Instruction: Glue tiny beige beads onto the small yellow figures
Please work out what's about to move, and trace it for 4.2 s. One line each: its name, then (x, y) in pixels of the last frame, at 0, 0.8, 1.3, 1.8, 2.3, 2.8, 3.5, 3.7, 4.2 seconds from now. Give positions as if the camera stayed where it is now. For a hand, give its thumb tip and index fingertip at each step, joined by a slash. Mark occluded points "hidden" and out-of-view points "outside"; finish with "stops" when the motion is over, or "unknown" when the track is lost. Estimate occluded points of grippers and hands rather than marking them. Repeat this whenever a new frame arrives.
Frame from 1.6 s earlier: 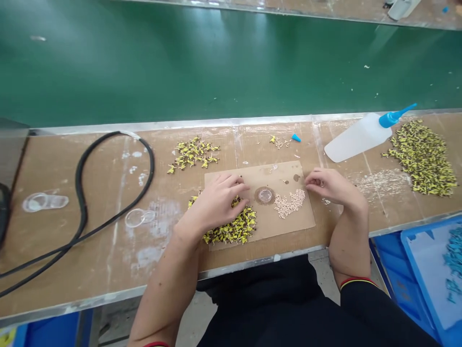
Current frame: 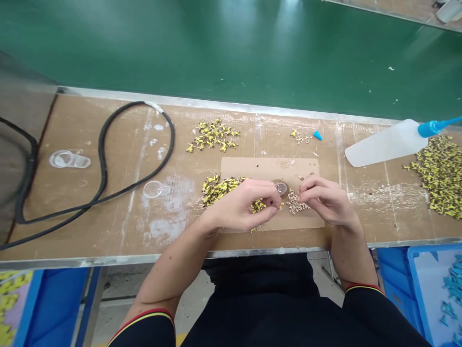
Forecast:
small yellow figure: (280, 205) (265, 176) (258, 161) (258, 166) (259, 168) (282, 189) (287, 194) (287, 193) hidden
tiny beige bead: hidden (287, 202) (293, 185) (288, 188) (288, 186) (296, 191) (289, 192) (289, 192) hidden
left hand: (273, 208)/(275, 215) (285, 206)/(283, 214) (254, 169)/(256, 168) (252, 165)/(257, 169) (252, 167)/(261, 169) (280, 190)/(283, 182) (284, 194)/(287, 191) (284, 194)/(286, 194) (286, 201)/(292, 203)
right hand: (302, 198)/(297, 205) (287, 203)/(285, 206) (297, 186)/(296, 190) (291, 187)/(290, 192) (291, 187)/(290, 191) (297, 192)/(296, 195) (292, 195)/(292, 199) (292, 195)/(291, 198) (291, 198)/(292, 201)

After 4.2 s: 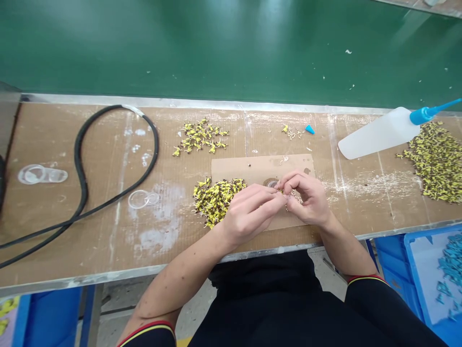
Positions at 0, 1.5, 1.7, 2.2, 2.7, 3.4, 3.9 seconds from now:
small yellow figure: hidden (282, 195) (282, 197) (282, 197) (282, 193) (183, 145) hidden
left hand: (281, 201)/(287, 203) (277, 198)/(280, 197) (277, 201)/(281, 203) (278, 201)/(281, 206) (278, 195)/(272, 191) (194, 143)/(196, 141) (250, 192)/(252, 187)
right hand: (286, 197)/(287, 200) (285, 196)/(285, 202) (284, 199)/(286, 204) (283, 198)/(287, 206) (282, 198)/(284, 195) (317, 176)/(315, 190) (319, 174)/(314, 175)

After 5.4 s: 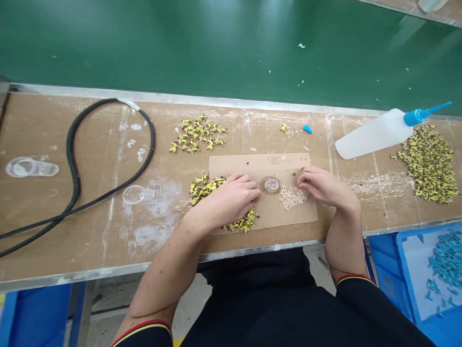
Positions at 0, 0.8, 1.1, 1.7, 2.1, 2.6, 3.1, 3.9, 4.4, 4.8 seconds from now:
small yellow figure: hidden hidden hidden hidden hidden (249, 176) (255, 166) (258, 173) (260, 169) (273, 181)
left hand: (255, 199)/(250, 209) (252, 180)/(258, 187) (275, 192)/(274, 195) (279, 194)/(279, 200) (279, 191)/(277, 198) (248, 178)/(246, 175) (262, 172)/(251, 171) (260, 170)/(259, 169) (257, 168)/(258, 165) (268, 181)/(272, 180)
right hand: (301, 183)/(300, 190) (297, 183)/(290, 187) (289, 190)/(284, 191) (280, 196)/(277, 199) (280, 192)/(278, 194) (285, 183)/(282, 187) (282, 183)/(280, 186) (281, 182)/(281, 187) (282, 182)/(280, 187) (291, 183)/(290, 186)

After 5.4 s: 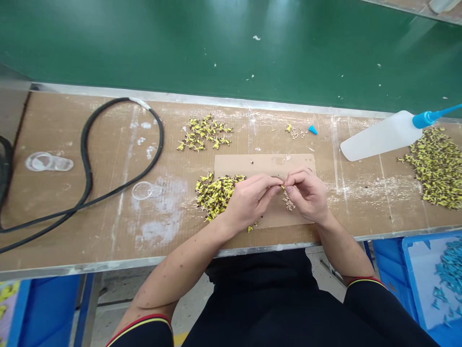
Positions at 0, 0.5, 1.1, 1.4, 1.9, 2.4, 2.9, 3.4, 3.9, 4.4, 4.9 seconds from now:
small yellow figure: (282, 186) (282, 187) (215, 143) hidden hidden hidden hidden hidden hidden hidden hidden
small yellow figure: hidden hidden hidden hidden hidden hidden (252, 179) (239, 166) (249, 169) (259, 172) (269, 175)
tiny beige bead: hidden hidden hidden hidden hidden hidden hidden hidden hidden (285, 194) (290, 183)
left hand: (279, 187)/(283, 188) (278, 188)/(282, 189) (211, 143)/(216, 141) (214, 148)/(222, 142) (249, 191)/(252, 189) (251, 182)/(249, 189) (248, 178)/(252, 181) (238, 166)/(245, 167) (254, 179)/(260, 185) (285, 197)/(284, 203) (265, 176)/(273, 178)
right hand: (285, 186)/(285, 190) (283, 187)/(284, 192) (307, 179)/(308, 184) (302, 190)/(301, 191) (303, 186)/(303, 192) (302, 188)/(302, 195) (297, 189)/(299, 197) (305, 184)/(303, 188) (314, 182)/(312, 184) (286, 200)/(285, 198) (290, 183)/(288, 187)

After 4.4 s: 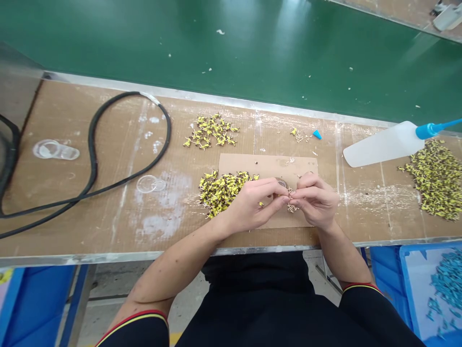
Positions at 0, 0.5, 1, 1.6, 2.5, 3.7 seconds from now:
small yellow figure: (264, 172) (274, 176) (267, 170) (274, 178) (287, 192) (264, 171)
tiny beige bead: (289, 196) (293, 185) (286, 184) (291, 184) (289, 189) hidden
left hand: (289, 198)/(288, 204) (270, 176)/(278, 179) (264, 173)/(268, 170) (272, 177)/(278, 178) (287, 195)/(283, 187) (265, 176)/(257, 163)
right hand: (290, 201)/(289, 199) (294, 186)/(291, 189) (288, 184)/(286, 188) (293, 183)/(291, 186) (290, 193)/(288, 194) (401, 188)/(391, 191)

